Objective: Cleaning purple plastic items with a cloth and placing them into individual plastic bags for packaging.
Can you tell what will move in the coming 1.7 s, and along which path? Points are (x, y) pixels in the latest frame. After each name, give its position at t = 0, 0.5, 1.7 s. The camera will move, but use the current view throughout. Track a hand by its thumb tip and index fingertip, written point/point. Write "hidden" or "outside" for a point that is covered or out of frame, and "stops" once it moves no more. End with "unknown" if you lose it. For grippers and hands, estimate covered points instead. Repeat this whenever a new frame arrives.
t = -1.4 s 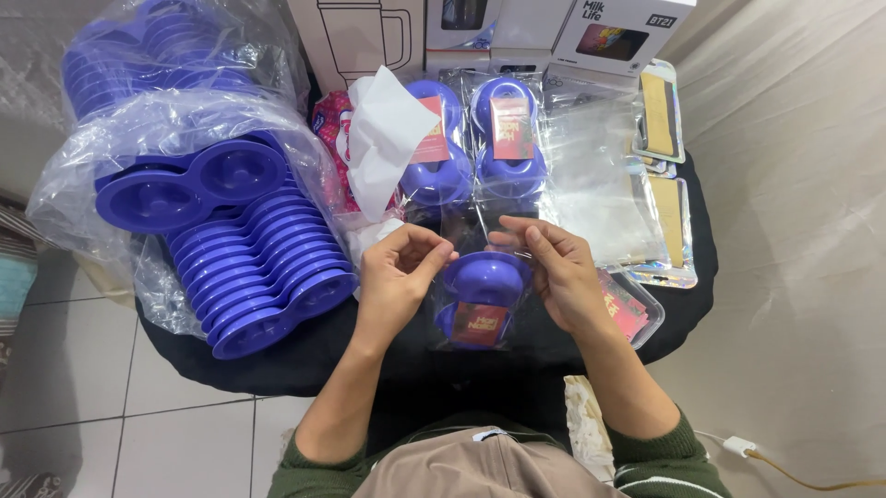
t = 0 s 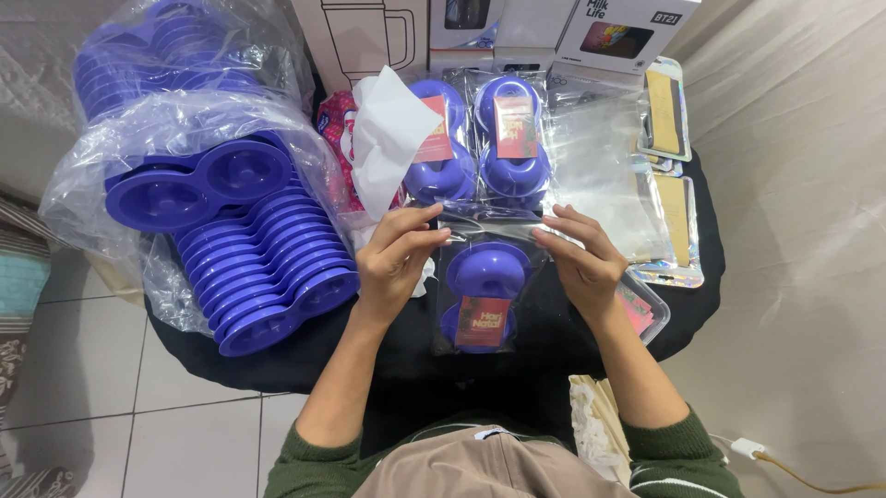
left hand: (443, 233)/(453, 233) (447, 233)/(451, 233) (486, 295)/(469, 263)

